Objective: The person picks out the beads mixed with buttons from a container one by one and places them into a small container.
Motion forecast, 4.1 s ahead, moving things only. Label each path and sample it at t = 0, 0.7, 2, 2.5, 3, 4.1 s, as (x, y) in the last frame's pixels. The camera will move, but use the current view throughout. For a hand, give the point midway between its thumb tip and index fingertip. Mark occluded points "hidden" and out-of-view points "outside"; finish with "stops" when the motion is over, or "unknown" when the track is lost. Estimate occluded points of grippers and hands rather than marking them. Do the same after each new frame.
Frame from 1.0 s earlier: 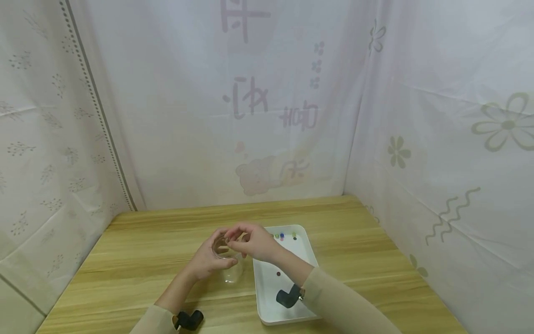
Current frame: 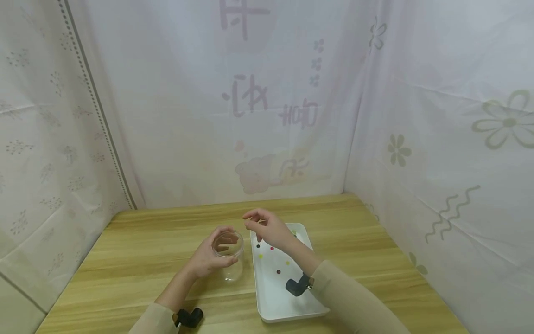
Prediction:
right hand: (253, 223) (275, 219) (268, 242) (267, 243) (266, 245) (265, 249)

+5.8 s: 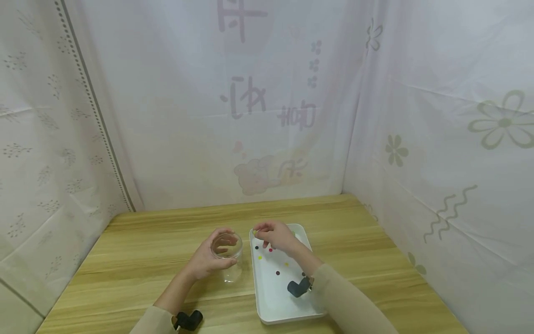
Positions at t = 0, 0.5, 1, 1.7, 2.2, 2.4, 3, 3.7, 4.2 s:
yellow-green glass bead: (255, 232) (254, 226) (253, 222) (248, 221) (236, 230) (232, 234) (226, 240) hidden hidden
right hand: (263, 234) (262, 229) (261, 225) (256, 225) (244, 234) (240, 237) (236, 243) (237, 246) (248, 233)

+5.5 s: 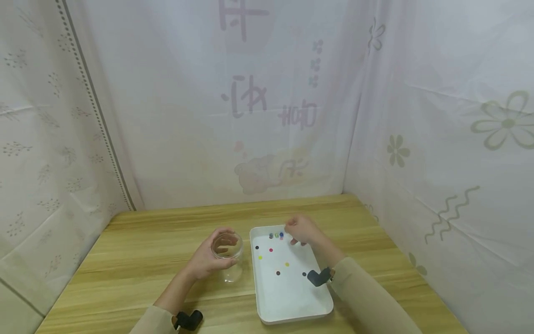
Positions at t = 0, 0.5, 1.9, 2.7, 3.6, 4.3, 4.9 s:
yellow-green glass bead: hidden hidden (273, 235) (267, 238) (265, 231) (262, 226) (250, 225)
right hand: (295, 228) (290, 235) (282, 235) (275, 243) (273, 234) (270, 228) (258, 227)

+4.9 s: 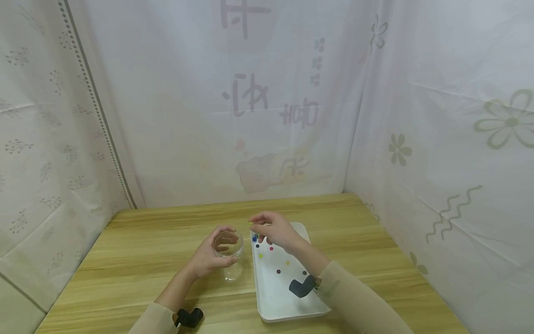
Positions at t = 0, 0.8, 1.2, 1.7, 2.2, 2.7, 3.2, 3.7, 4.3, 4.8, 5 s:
yellow-green glass bead: (251, 224) (237, 229) (230, 236) (229, 240) hidden hidden hidden hidden hidden hidden hidden
right hand: (259, 226) (245, 233) (239, 240) (238, 244) (240, 241) (253, 224) (270, 219) (271, 222) (265, 236) (264, 241) (265, 244)

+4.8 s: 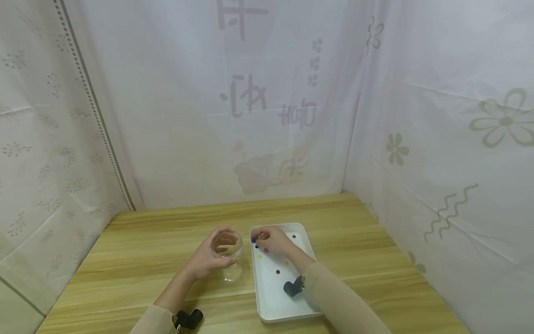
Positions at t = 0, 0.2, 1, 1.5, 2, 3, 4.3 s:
blue glass bead: (254, 239) (253, 241) (254, 239) (255, 229) (255, 227) (249, 226) (228, 240)
right hand: (263, 242) (263, 244) (263, 241) (264, 231) (264, 229) (258, 229) (236, 242)

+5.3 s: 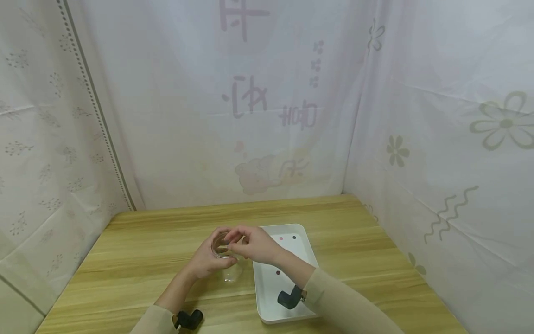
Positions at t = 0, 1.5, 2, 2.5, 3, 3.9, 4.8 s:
right hand: (236, 246) (277, 222) (279, 221) (271, 229) (270, 238) (274, 241) (272, 231)

